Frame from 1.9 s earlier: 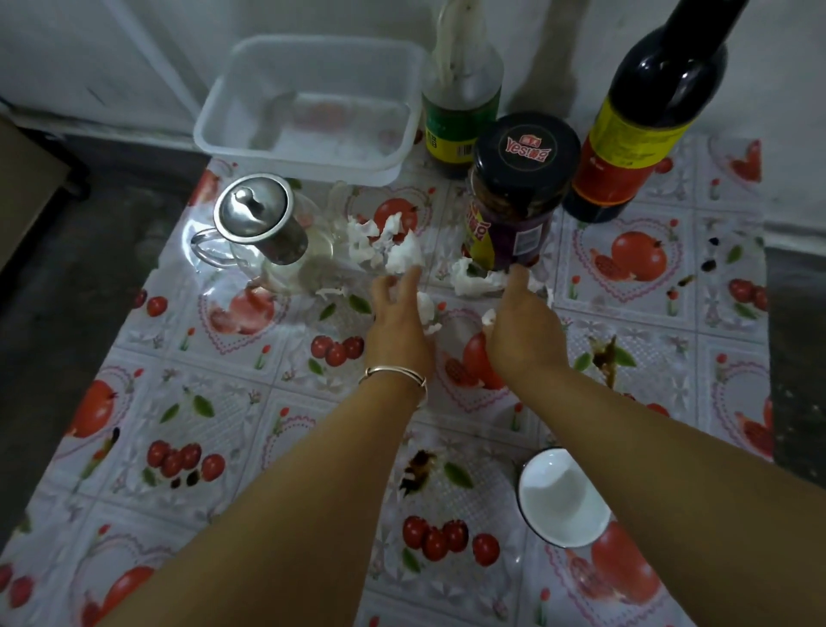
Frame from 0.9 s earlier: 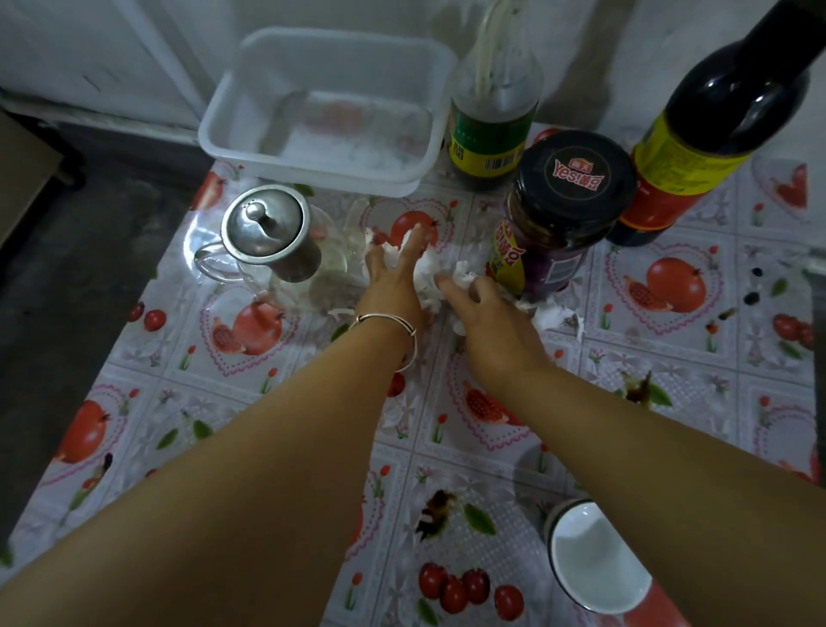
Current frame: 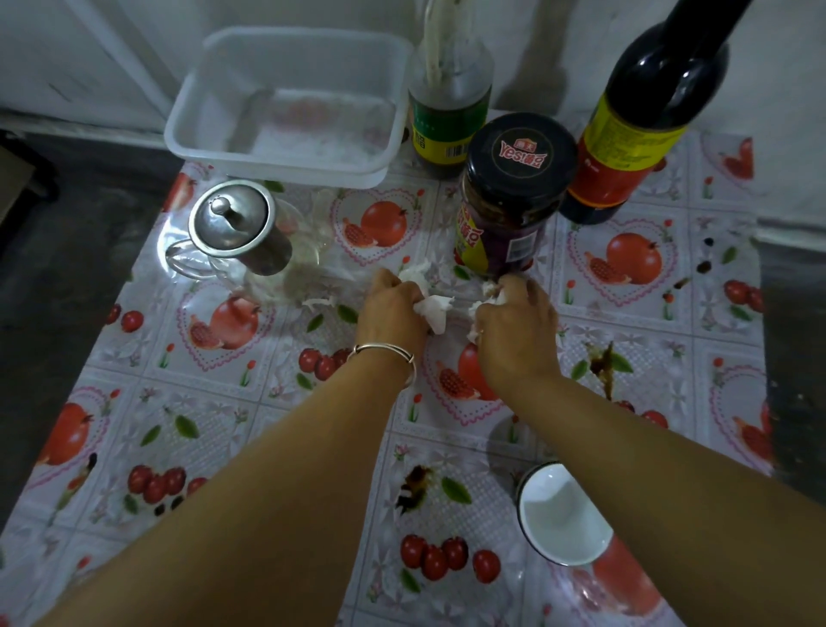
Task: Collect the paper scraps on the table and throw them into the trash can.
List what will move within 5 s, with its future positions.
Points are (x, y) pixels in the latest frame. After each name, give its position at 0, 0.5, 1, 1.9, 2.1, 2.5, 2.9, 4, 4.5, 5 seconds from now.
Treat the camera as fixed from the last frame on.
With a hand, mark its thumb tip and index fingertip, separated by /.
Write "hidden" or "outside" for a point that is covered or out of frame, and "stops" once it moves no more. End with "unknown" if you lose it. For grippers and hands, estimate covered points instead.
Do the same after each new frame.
white paper scraps: (439, 308) (373, 305) (369, 317) (471, 304) (463, 323) (450, 361) (388, 379) (394, 463) (565, 516) outside
left hand: (420, 312)/(416, 304) (353, 323)/(346, 266) (354, 324)/(352, 303) (443, 321)/(450, 303) (445, 344)/(448, 329) (432, 377)/(437, 364) (376, 386)/(374, 364) (393, 455)/(396, 460) (535, 490)/(556, 514) outside
right hand: (490, 320)/(483, 313) (422, 311)/(414, 308) (439, 320)/(424, 286) (493, 319)/(490, 297) (467, 340)/(461, 327) (449, 366)/(451, 295) (413, 375)/(412, 359) (373, 449)/(396, 452) (558, 507)/(561, 491) outside

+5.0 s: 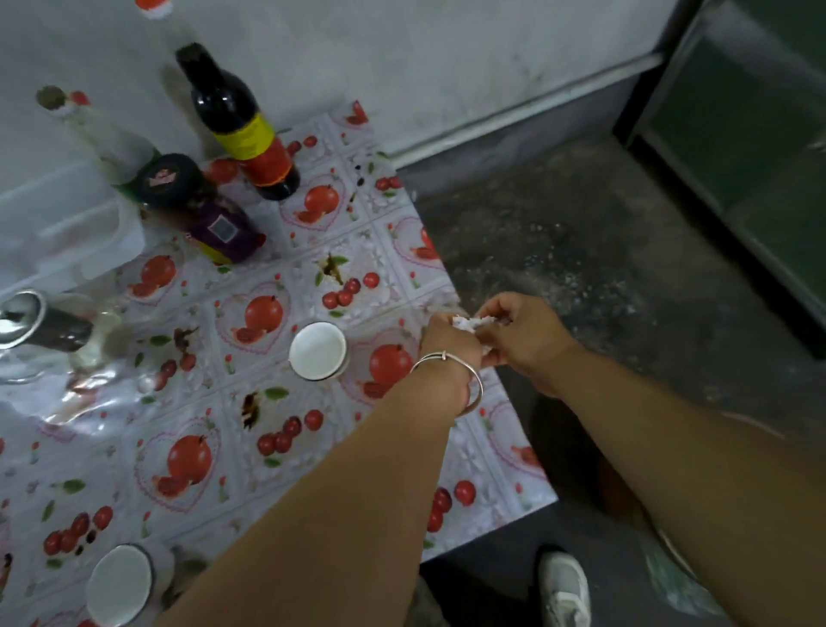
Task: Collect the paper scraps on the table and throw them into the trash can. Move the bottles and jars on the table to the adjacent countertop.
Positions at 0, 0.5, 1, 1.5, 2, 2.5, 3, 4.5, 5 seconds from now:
white paper scraps: (471, 323) (695, 397) (795, 507) (792, 509) hidden hidden hidden hidden hidden
purple-label jar with black lid: (201, 211) (201, 211) (201, 211) (201, 211) (201, 211) (201, 211) (201, 211) outside hidden
dark soy sauce bottle with orange cap: (237, 123) (237, 123) (237, 123) (237, 123) (237, 123) (237, 123) (237, 123) (11, 233) hidden
left hand: (470, 330)/(468, 319) (686, 403)/(676, 388) (791, 478)/(756, 481) (767, 468)/(781, 471) (553, 364)/(573, 360) (241, 352)/(244, 327) (182, 239)/(120, 204) outside unknown
right hand: (471, 334)/(475, 325) (698, 416)/(708, 400) outside/(802, 477) (803, 476)/(777, 453) (597, 346)/(566, 331) (276, 341)/(293, 303) (176, 213)/(220, 178) outside unknown

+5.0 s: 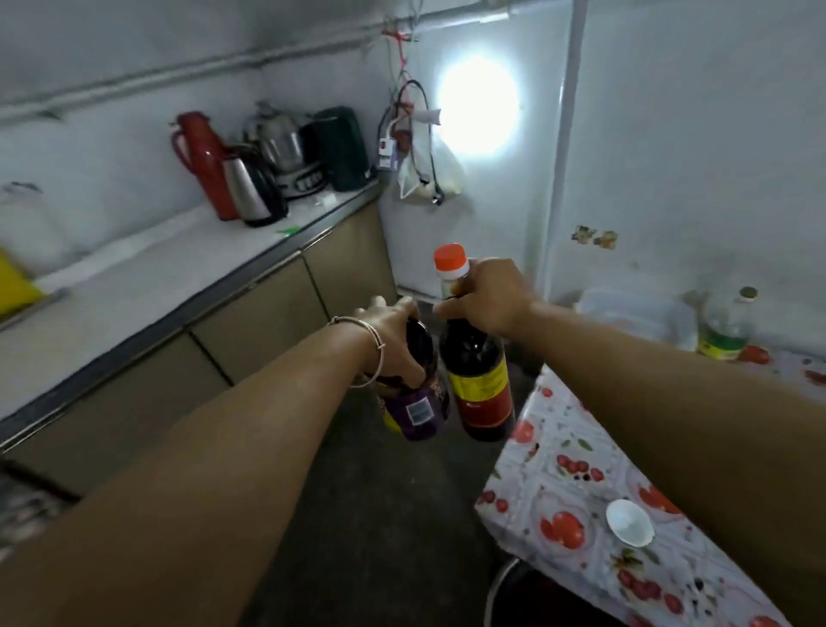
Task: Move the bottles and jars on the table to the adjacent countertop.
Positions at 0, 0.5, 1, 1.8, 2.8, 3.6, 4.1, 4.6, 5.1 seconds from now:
purple-label jar with black lid: (413, 385) (188, 354) (131, 262) (135, 236) (144, 235) hidden hidden hidden hidden
dark soy sauce bottle with orange cap: (475, 365) (255, 311) (172, 229) (154, 199) (166, 211) stops
left hand: (424, 379)/(419, 315) (174, 332)/(176, 292) (113, 234)/(112, 209) (124, 213)/(120, 198) (146, 207)/(135, 198) (332, 188)/(337, 185) (509, 223)/(515, 222) (595, 248)/(603, 253) (670, 283)/(684, 283)
right hand: (435, 308)/(459, 299) (188, 260)/(209, 254) (113, 188)/(134, 184) (117, 169)/(126, 168) (145, 173)/(153, 163) (330, 174)/(341, 164) (511, 204)/(528, 199) (639, 253)/(637, 255) (704, 282)/(720, 288)

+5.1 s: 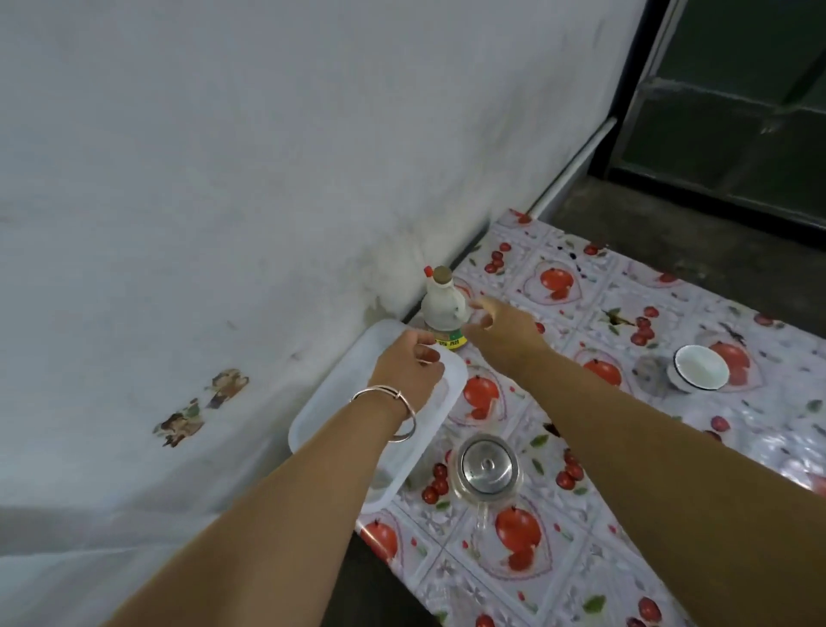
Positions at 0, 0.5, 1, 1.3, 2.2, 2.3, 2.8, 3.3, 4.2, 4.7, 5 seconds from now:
clear vinegar bottle with green-yellow label: (445, 310) (441, 308) (431, 301) (321, 449) hidden hidden hidden hidden hidden hidden hidden
left hand: (438, 364)/(439, 341) (426, 343)/(427, 321) (396, 331)/(398, 307) (227, 514)/(246, 499) unknown
right hand: (465, 321)/(468, 303) (445, 295)/(444, 312) (407, 261)/(429, 288) (204, 437)/(285, 436) unknown

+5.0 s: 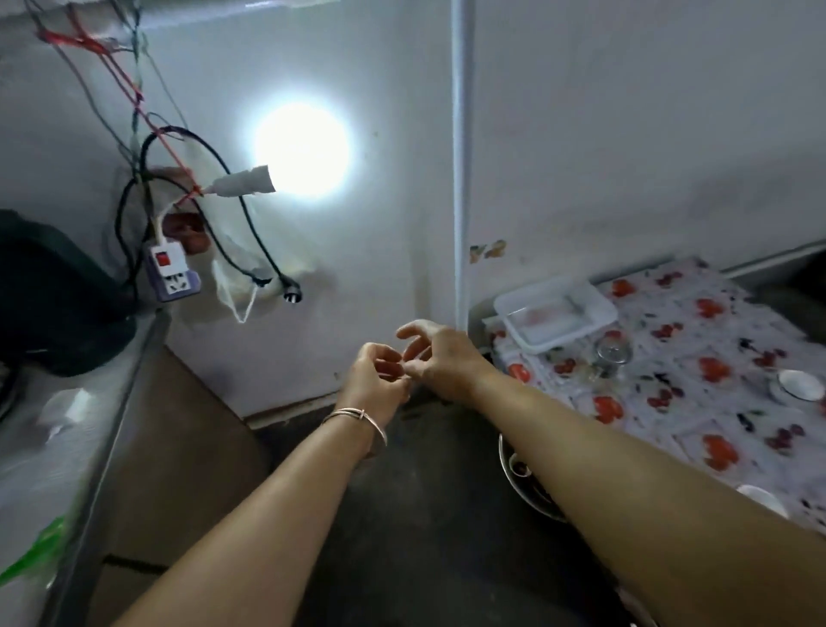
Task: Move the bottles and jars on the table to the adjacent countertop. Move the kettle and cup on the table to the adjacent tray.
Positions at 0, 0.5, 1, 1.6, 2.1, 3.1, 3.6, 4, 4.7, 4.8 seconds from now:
glass teapot with steel lid: (610, 356) (610, 356) (610, 356) (613, 353) (610, 360) (555, 297) (536, 311) stops
small white cup with dark rim: (761, 503) (761, 503) (761, 503) (761, 503) (761, 503) (761, 503) (761, 503) (761, 503) (767, 511) (766, 520)
left hand: (413, 376)/(402, 357) (549, 319)/(554, 299) (631, 306)/(640, 293) (614, 326)/(624, 319) (605, 341)/(617, 335) (539, 286)/(547, 278) (524, 298)/(527, 296) (582, 307)/(596, 295) (755, 413)/(761, 392) (768, 419)/(770, 395)
right hand: (402, 360)/(395, 330) (564, 309)/(564, 297) (655, 318)/(653, 316) (624, 359)/(630, 360) (595, 371)/(597, 372) (564, 311)/(560, 319) (551, 327)/(548, 331) (592, 325)/(593, 325) (731, 469)/(789, 485) (731, 483)/(782, 497)

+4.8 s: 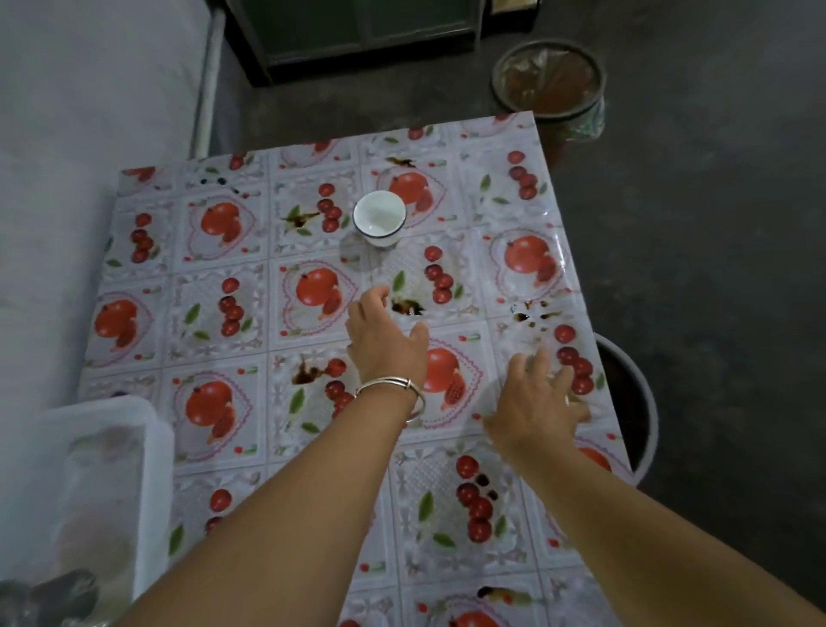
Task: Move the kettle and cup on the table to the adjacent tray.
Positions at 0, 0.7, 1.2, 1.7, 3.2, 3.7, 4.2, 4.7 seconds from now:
small white cup with dark rim: (379, 217) (384, 208) (377, 247) (136, 313) (26, 478) outside hidden hidden
small white cup with dark rim: (547, 403) (455, 273) (430, 272) (228, 317) (103, 459) (115, 459) (115, 459) hidden
left hand: (423, 318)/(386, 286) (404, 237)/(385, 169) (390, 271)/(380, 220) (181, 343)/(148, 268) (82, 490)/(74, 415) (205, 441)/(193, 378) (622, 475)/(605, 416) (703, 386)/(687, 353)
right hand: (491, 410)/(518, 355) (423, 277)/(459, 229) (399, 282)/(429, 230) (188, 345)/(213, 270) (100, 475)/(73, 424) (187, 445)/(183, 390) (639, 477)/(628, 424) (716, 378)/(701, 345)

